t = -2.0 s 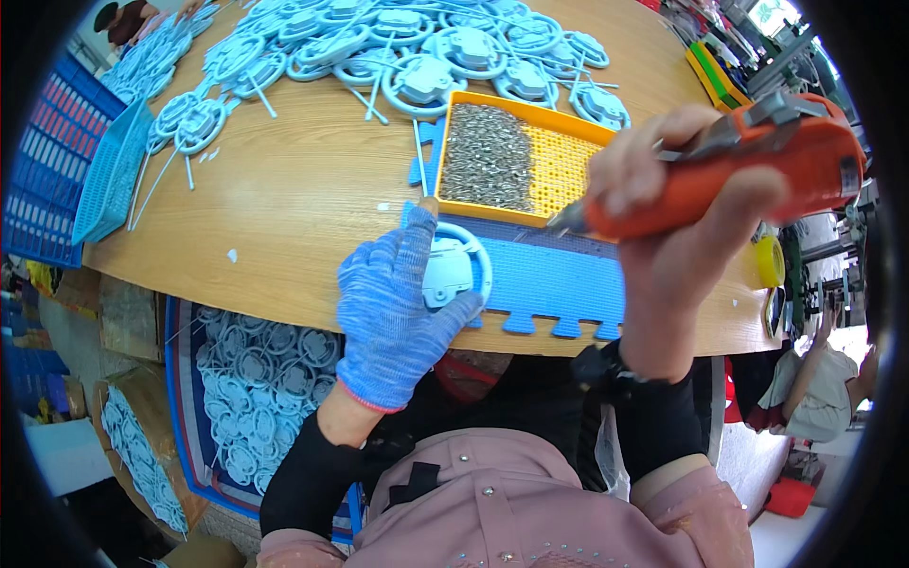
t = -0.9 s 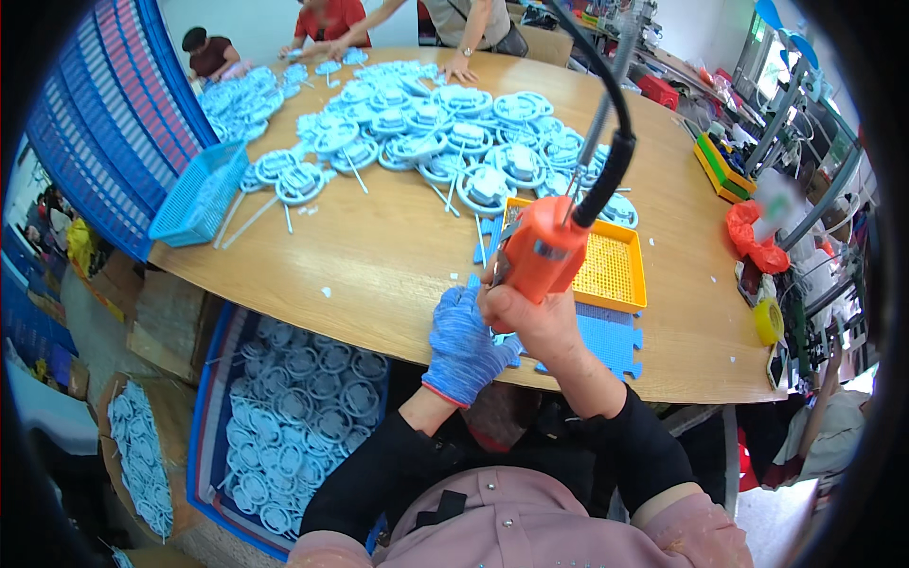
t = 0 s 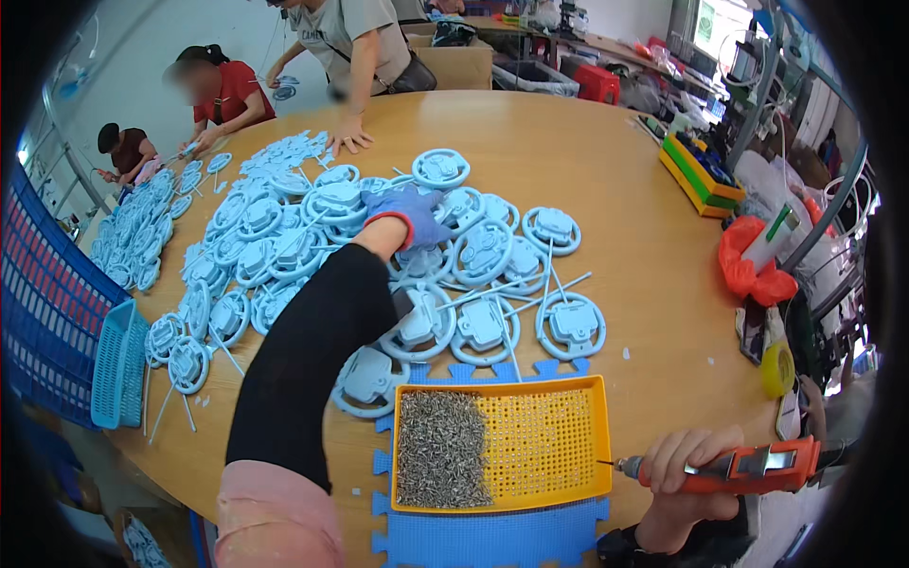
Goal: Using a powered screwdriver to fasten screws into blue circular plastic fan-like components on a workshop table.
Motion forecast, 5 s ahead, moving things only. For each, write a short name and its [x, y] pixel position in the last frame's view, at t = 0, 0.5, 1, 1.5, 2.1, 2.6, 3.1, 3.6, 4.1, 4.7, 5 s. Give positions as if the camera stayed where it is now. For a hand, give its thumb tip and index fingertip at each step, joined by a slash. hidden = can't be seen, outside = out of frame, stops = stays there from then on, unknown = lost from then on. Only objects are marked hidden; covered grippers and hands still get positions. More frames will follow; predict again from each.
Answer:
orange electric screwdriver: [731, 467] [703, 463] [709, 458] [716, 447] [720, 455] [702, 463] [714, 444] [712, 437] [678, 436] [665, 443] outside
light blue plastic wheel with rod: hidden [314, 292] [333, 524] stops
light blue plastic wheel with rod: hidden hidden hidden hidden [435, 170] [287, 513] [276, 488] [445, 562] [450, 558] [473, 542] [476, 542]
light blue plastic wheel with rod: hidden hidden hidden hidden [468, 143] [325, 495] [246, 452] stops
left hand: [448, 237]/[435, 196] [332, 315]/[334, 264] [289, 432]/[282, 397] [406, 220]/[414, 175] [413, 171]/[423, 147] [249, 494]/[260, 465] [241, 480]/[243, 459] [417, 547]/[416, 520] outside/[428, 544] [485, 562]/[459, 526] [493, 558]/[466, 529]
right hand: [733, 513]/[700, 455] [696, 505]/[667, 442] [697, 497]/[673, 435] [712, 493]/[691, 434] [710, 486]/[692, 424] [685, 490]/[663, 433] [691, 461]/[674, 417] [700, 457]/[665, 409] [663, 446]/[630, 412] [654, 459]/[624, 417] outside/[584, 542]

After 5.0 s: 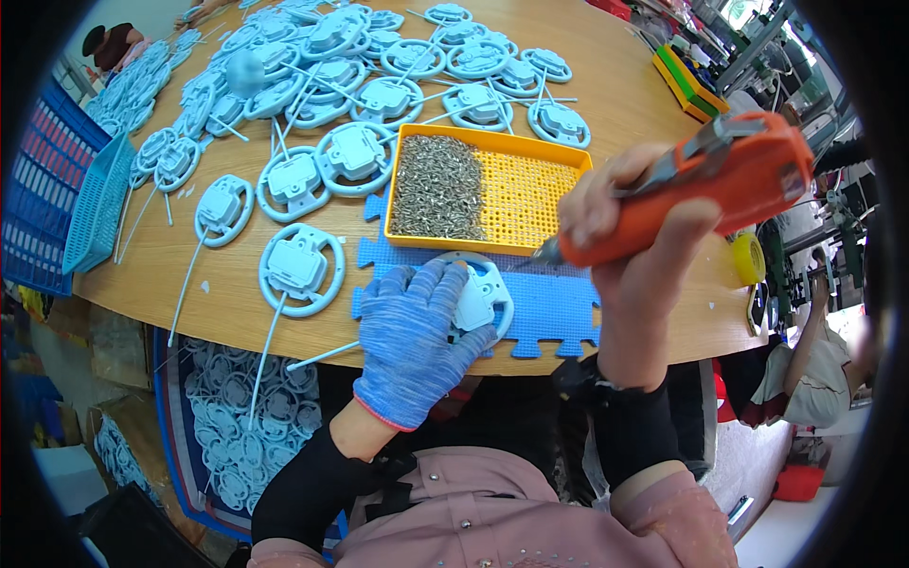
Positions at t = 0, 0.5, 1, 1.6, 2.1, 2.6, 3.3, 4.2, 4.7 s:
orange electric screwdriver: [689, 192] [634, 223] [689, 222] [675, 152] [664, 148] [645, 207] [593, 196] [669, 134] [665, 129]
light blue plastic wheel with rod: [301, 268] [301, 268] [301, 268] [303, 266] [322, 285] [452, 301] [463, 307] hidden hidden
light blue plastic wheel with rod: [470, 298] [480, 307] [445, 336] hidden hidden hidden hidden hidden hidden
light blue flat-sided wheel with rod: [294, 183] [294, 183] [294, 183] [294, 183] [294, 183] [294, 183] [294, 183] [301, 178] [284, 201]
left hand: [487, 330]/[461, 272] [501, 329]/[475, 273] [468, 355]/[440, 309] [310, 295]/[269, 231] [344, 306]/[285, 248] [477, 325]/[449, 232] [481, 326]/[457, 241] [292, 205]/[285, 137] [282, 218]/[272, 143]
right hand: [719, 220]/[621, 165] [611, 258]/[569, 221] [696, 256]/[623, 206] [662, 148]/[623, 135] [656, 143]/[616, 138] [691, 259]/[565, 195] [537, 255]/[496, 214] [659, 122]/[624, 116] [647, 116]/[619, 119]

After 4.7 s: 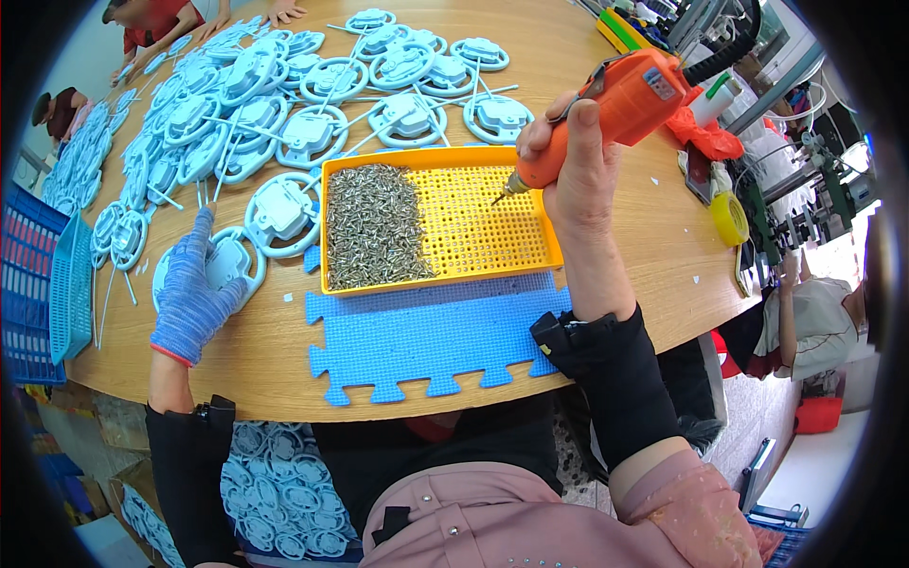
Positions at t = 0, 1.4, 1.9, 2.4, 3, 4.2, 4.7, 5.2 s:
orange electric screwdriver: [611, 114] [333, 351] [631, 133] [613, 125] [666, 161] [685, 204] [642, 139] [612, 114]
light blue plastic wheel with rod: [166, 277] [166, 277] [166, 277] [179, 287] [391, 356] [288, 455] hidden hidden
light blue flat-sided wheel with rod: [227, 267] [363, 339] hidden hidden hidden hidden hidden hidden
light blue plastic wheel with rod: [284, 213] [284, 213] [284, 213] [284, 213] [284, 213] [284, 213] [287, 216] [233, 328]
left hand: [231, 283]/[204, 210] [393, 364]/[332, 298] [231, 442]/[166, 414] [183, 290]/[152, 264] [396, 375]/[355, 302] [312, 455]/[264, 397] [279, 235]/[268, 168] [237, 351]/[188, 276]
right hand: [585, 105]/[555, 110] [283, 469]/[293, 343] [605, 126]/[573, 117] [588, 119]/[556, 119] [664, 158]/[567, 117] [701, 240]/[590, 167] [605, 131]/[583, 119] [587, 104]/[557, 106]

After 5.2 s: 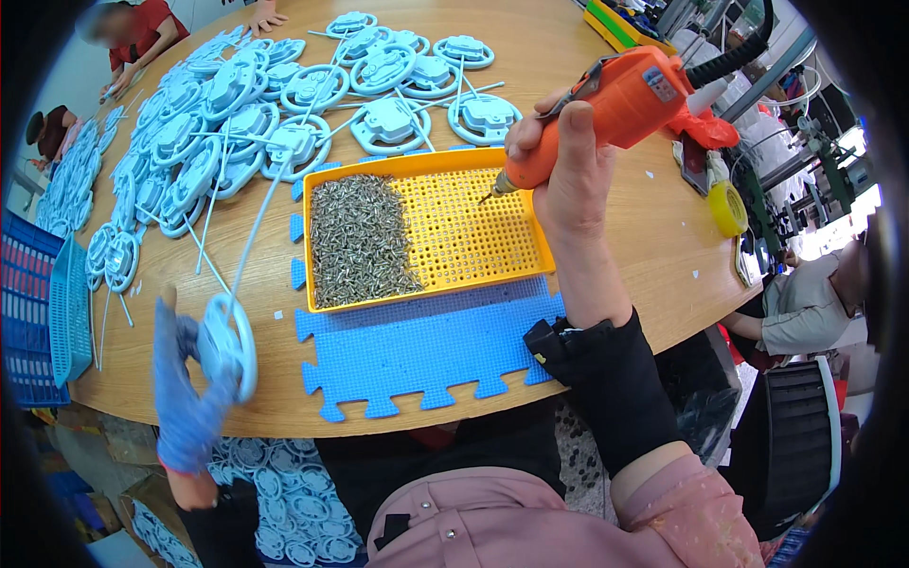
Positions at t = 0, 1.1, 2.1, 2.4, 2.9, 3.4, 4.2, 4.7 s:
orange electric screwdriver: [604, 114] [269, 418] [750, 193] [737, 181] [721, 176] [715, 182] [660, 157] [632, 148]
light blue plastic wheel with rod: [227, 348] [376, 384] hidden hidden hidden hidden hidden hidden
light blue plastic wheel with rod: [484, 118] [484, 118] [484, 118] [484, 118] [484, 118] [484, 118] [320, 13] [395, 400]
left hand: [234, 370]/[181, 298] [391, 395]/[332, 314] [282, 438]/[225, 350] [487, 135]/[495, 71] [422, 92]/[399, 55] [363, 113]/[357, 80] [333, 51]/outside [427, 417]/[397, 349]
right hand: [576, 105]/[546, 107] [253, 523]/[265, 368] [768, 233]/[670, 171] [739, 204]/[687, 160] [727, 195]/[677, 163] [721, 205]/[669, 161] [644, 148]/[640, 137] [614, 140]/[604, 134]

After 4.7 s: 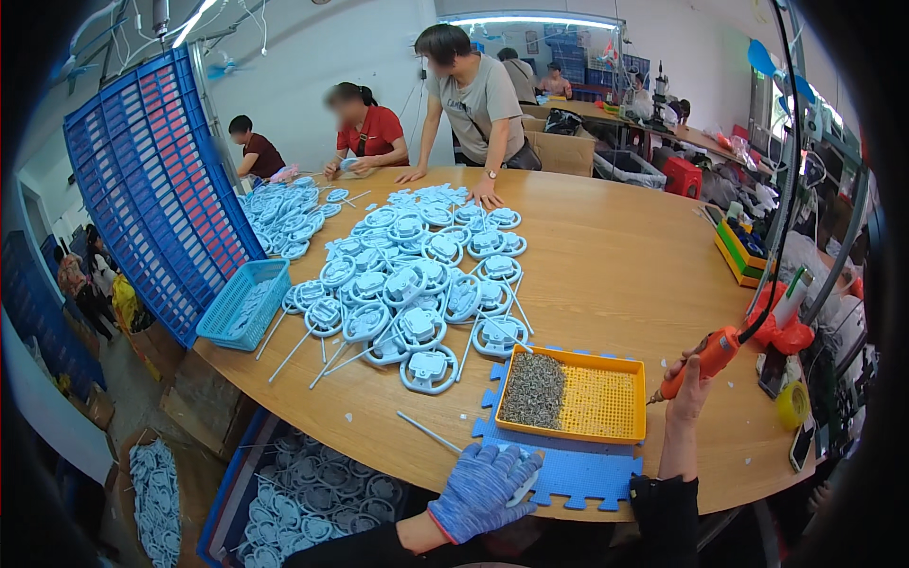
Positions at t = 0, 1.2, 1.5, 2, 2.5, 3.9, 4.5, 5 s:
orange electric screwdriver: [703, 362] [706, 370] [701, 376] [694, 381] [692, 381] [677, 408] [696, 383] [699, 380]
light blue plastic wheel with rod: [520, 480] [530, 462] [537, 459] [537, 459] [540, 460] [467, 482] hidden hidden
light blue plastic wheel with rod: [462, 298] [462, 298] [462, 298] [462, 298] [462, 298] [462, 298] [464, 292] [475, 421]
left hand: [532, 499]/[535, 452] [531, 488]/[520, 440] [527, 488]/[518, 436] [526, 487]/[518, 437] [531, 488]/[524, 437] [478, 504]/[476, 454] [479, 307]/[481, 278] [462, 397]/[461, 380]
right hand: [691, 357]/[690, 353] [699, 376]/[689, 354] [694, 388]/[674, 369] [688, 395]/[667, 377] [684, 392]/[666, 377] [683, 431]/[650, 400] [692, 396]/[675, 372] [691, 391]/[679, 371]

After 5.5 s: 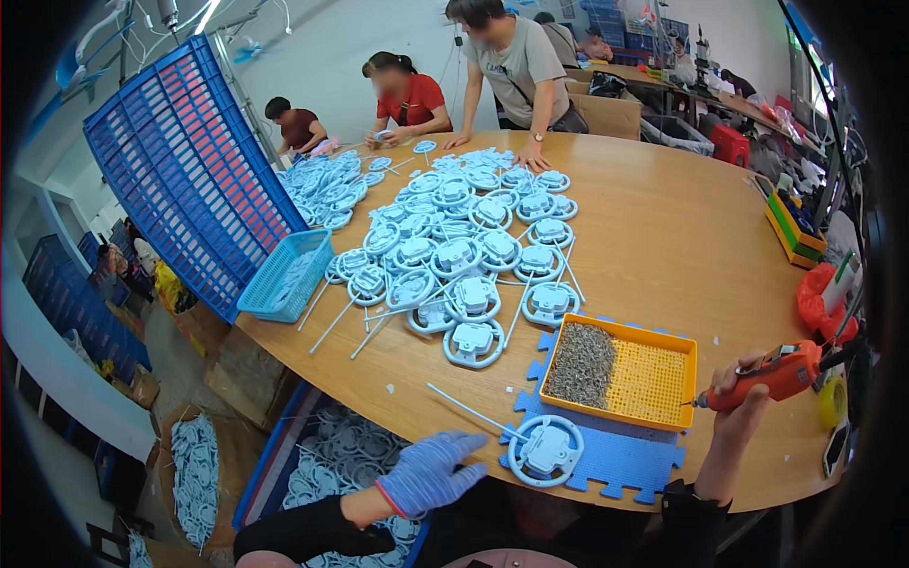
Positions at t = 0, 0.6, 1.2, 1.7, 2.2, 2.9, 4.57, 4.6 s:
orange electric screwdriver: [767, 376] [758, 380] [756, 368] [752, 369] [762, 379] [711, 413] [685, 423] [687, 425]
light blue plastic wheel with rod: [545, 450] [575, 451] [580, 454] [583, 453] [592, 453] [594, 450] [584, 455] [587, 455]
left hand: [486, 471]/[484, 443] [574, 473]/[579, 430] [575, 479]/[583, 441] [576, 478]/[586, 440] [584, 479]/[594, 440] [603, 460]/[602, 443] [577, 462]/[582, 450] [579, 464]/[584, 451]
right hand: [761, 392]/[747, 362] [756, 394]/[739, 366] [748, 385]/[725, 358] [744, 384]/[722, 363] [769, 401]/[731, 364] [749, 456]/[689, 397] [705, 467]/[647, 409] [709, 470]/[650, 411]

